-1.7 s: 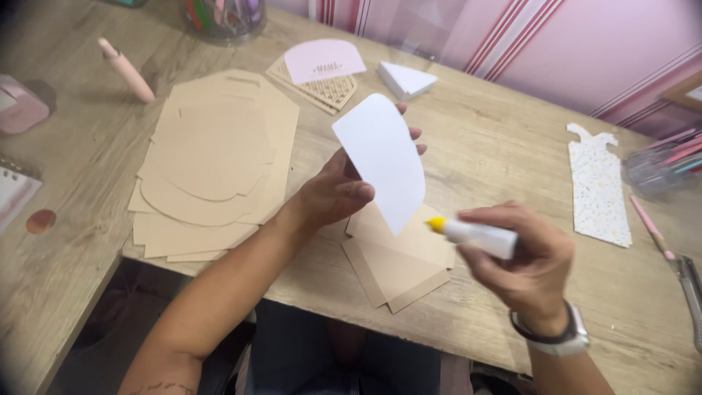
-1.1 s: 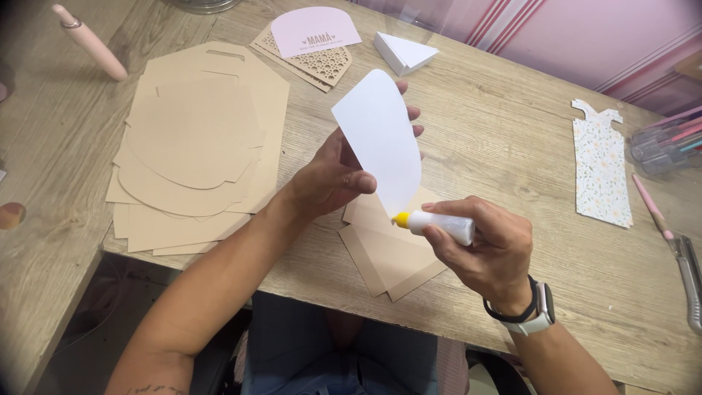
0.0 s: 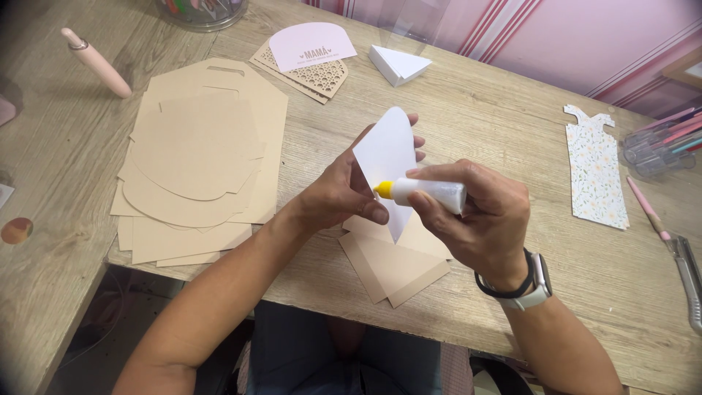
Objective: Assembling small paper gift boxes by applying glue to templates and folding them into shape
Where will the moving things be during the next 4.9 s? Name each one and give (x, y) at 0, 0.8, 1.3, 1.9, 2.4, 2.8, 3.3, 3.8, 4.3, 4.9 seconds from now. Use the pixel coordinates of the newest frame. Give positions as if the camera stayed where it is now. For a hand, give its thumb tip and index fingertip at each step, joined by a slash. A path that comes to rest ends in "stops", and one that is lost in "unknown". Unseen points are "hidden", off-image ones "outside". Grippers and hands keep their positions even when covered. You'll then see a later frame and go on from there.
white glue bottle with yellow cap: (422, 194) (424, 165) (450, 133) (461, 131) (465, 154) (461, 173) (438, 221) (459, 183) (457, 133) (444, 120)
pink MAMÁ card with white back: (387, 165) (395, 182) (394, 179) (396, 170) (390, 162) (380, 154) (375, 145) (377, 151) (389, 163) (393, 172)
left hand: (386, 223)/(407, 120) (396, 225)/(419, 128) (395, 228)/(411, 137) (393, 221)/(412, 121) (388, 210)/(402, 111) (380, 200)/(395, 103) (377, 192)/(386, 97) (377, 197)/(391, 100) (387, 211)/(404, 112) (394, 219)/(408, 134)
right hand: (409, 198)/(417, 175) (408, 168)/(416, 147) (437, 138)/(442, 118) (453, 124)/(454, 120) (456, 148)/(458, 148) (455, 168)/(455, 167) (429, 223)/(431, 209) (453, 182)/(453, 172) (451, 129)/(451, 124) (432, 123)/(436, 106)

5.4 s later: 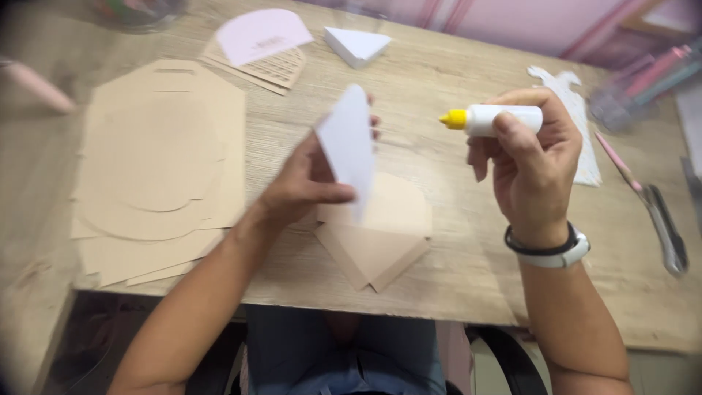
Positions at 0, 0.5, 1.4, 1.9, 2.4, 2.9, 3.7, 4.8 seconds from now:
white glue bottle with yellow cap: (494, 120) (511, 176) (513, 168) stops
pink MAMÁ card with white back: (350, 145) (379, 189) (392, 187) (379, 193) stops
left hand: (355, 197)/(363, 103) (368, 230)/(389, 144) (360, 233)/(356, 120) (340, 237)/(328, 195) (338, 234)/(333, 206) stops
right hand: (502, 118)/(493, 112) (506, 186)/(525, 174) (414, 228)/(432, 163) (399, 230)/(412, 170) (395, 229)/(409, 171) (409, 195)/(414, 166) (405, 200)/(411, 168) (437, 218)/(435, 200)

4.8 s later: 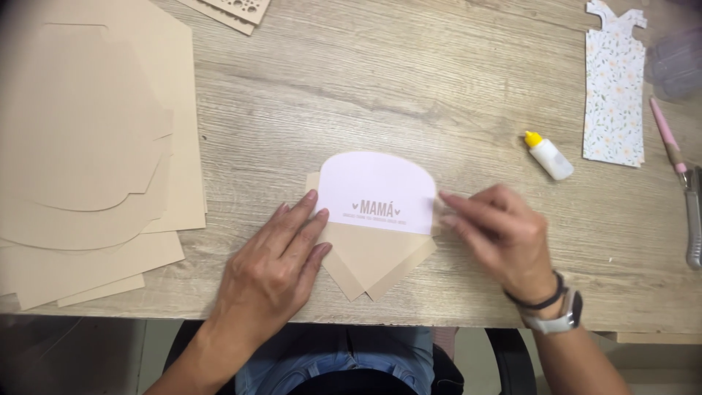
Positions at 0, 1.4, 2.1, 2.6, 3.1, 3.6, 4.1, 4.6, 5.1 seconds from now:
pink MAMÁ card with white back: (377, 193) (359, 187) (346, 197) (374, 197) (377, 201) (402, 202) (406, 199) stops
left hand: (328, 247)/(325, 213) (326, 255)/(327, 221) (330, 220)/(339, 169) (329, 222)/(336, 170) (332, 225)/(338, 166) (395, 220)/(409, 159) (403, 228)/(417, 168) stops
right hand: (449, 222)/(449, 199) (348, 243)/(323, 192) (330, 245)/(334, 166) (397, 233)/(422, 166) (361, 296)/(393, 222) (453, 261)/(453, 189) (419, 296)/(429, 215) (443, 228)/(468, 155) (433, 289)/(443, 203)

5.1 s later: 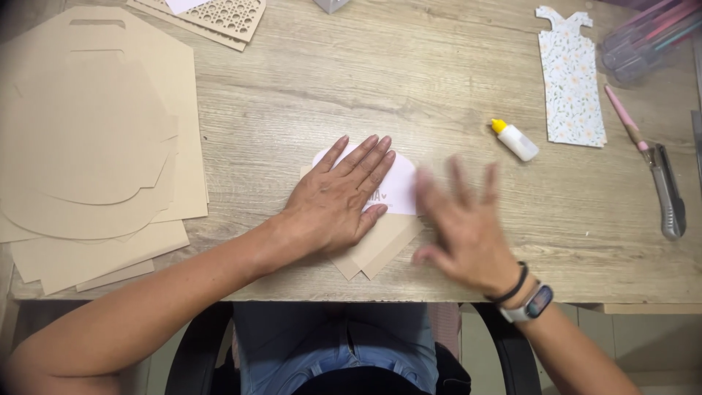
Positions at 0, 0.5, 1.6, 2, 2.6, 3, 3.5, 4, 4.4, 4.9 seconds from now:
pink MAMÁ card with white back: (389, 184) (379, 185) (356, 181) (361, 182) (361, 179) (389, 124) (451, 35) (452, 48) stops
kraft paper box template: (373, 222) (373, 222) (373, 222) (373, 222) (360, 219) (390, 170) (449, 64) (449, 74) stops
kraft paper box template: (92, 132) (92, 132) (92, 132) (92, 132) (92, 132) (92, 132) (102, 120) (108, 123) (355, 170) (370, 224)
left hand: (386, 208)/(395, 154) (383, 205)/(390, 152) (316, 207)/(323, 162) (315, 209)/(319, 184) (310, 223)/(291, 120) (321, 168)/(280, 63) (133, 52)/(98, 2) (79, 65)/(68, 65) (320, 163)/(273, 93) (367, 213)/(390, 128)
right hand: (414, 256)/(416, 178) (388, 205)/(383, 161) (404, 205)/(398, 162) (407, 240)/(400, 212) (405, 238)/(442, 169) (448, 159)/(470, 103) (488, 68)/(504, 27) (490, 75)/(503, 35) (403, 164)/(430, 89) (400, 216)/(398, 153)

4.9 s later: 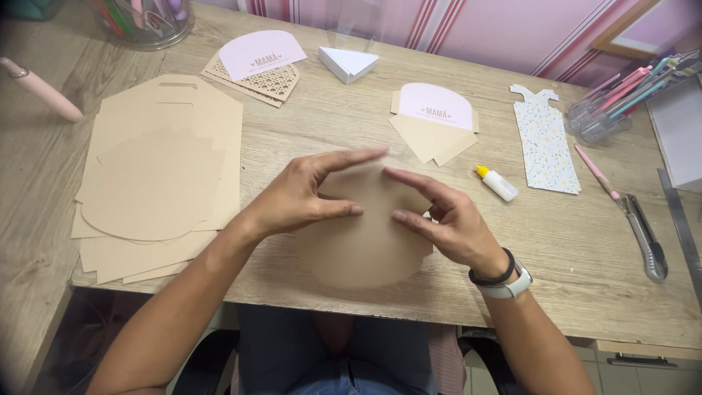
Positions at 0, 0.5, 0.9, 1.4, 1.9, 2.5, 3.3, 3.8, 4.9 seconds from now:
kraft paper box template: (367, 228) (371, 229) (378, 239) (376, 209) (378, 219) (380, 204) (390, 188) (410, 192) (400, 181)
left hand: (364, 214)/(382, 149) (366, 201)/(357, 186) (387, 214)/(380, 179) (350, 202)/(369, 142) (366, 194)/(369, 176) (352, 172)/(341, 163) (369, 188)/(366, 172) (372, 190)/(362, 188) (362, 152)/(367, 151)
right hand: (391, 221)/(390, 172) (389, 207)/(393, 189) (377, 219)/(369, 179) (417, 185)/(449, 135) (405, 199)/(410, 171) (408, 209)/(431, 153) (408, 196)/(423, 174) (434, 181)/(482, 138) (429, 208)/(464, 133)

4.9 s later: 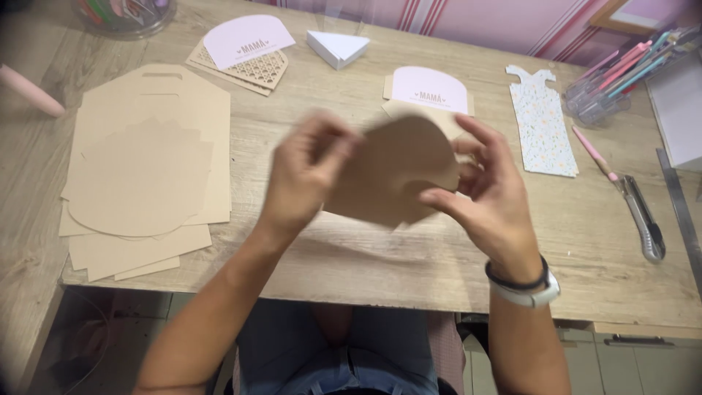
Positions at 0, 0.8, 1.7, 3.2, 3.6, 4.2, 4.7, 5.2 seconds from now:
kraft paper box template: (393, 170) (381, 197) (386, 191) (390, 201) (377, 223) (380, 217) (362, 219) (359, 218)
left hand: (353, 141)/(358, 140) (391, 176)/(392, 163) (383, 176)/(372, 140) (353, 219)/(368, 217) (327, 253)/(359, 241) (336, 227)/(356, 221) (351, 200)/(348, 163) (248, 66)/(241, 40)
right hand: (423, 197)/(458, 118) (401, 165)/(426, 148) (410, 175)/(418, 157) (404, 194)/(396, 194) (417, 197)/(403, 188) (431, 242)/(394, 206) (394, 234)/(418, 174) (423, 208)/(429, 167)

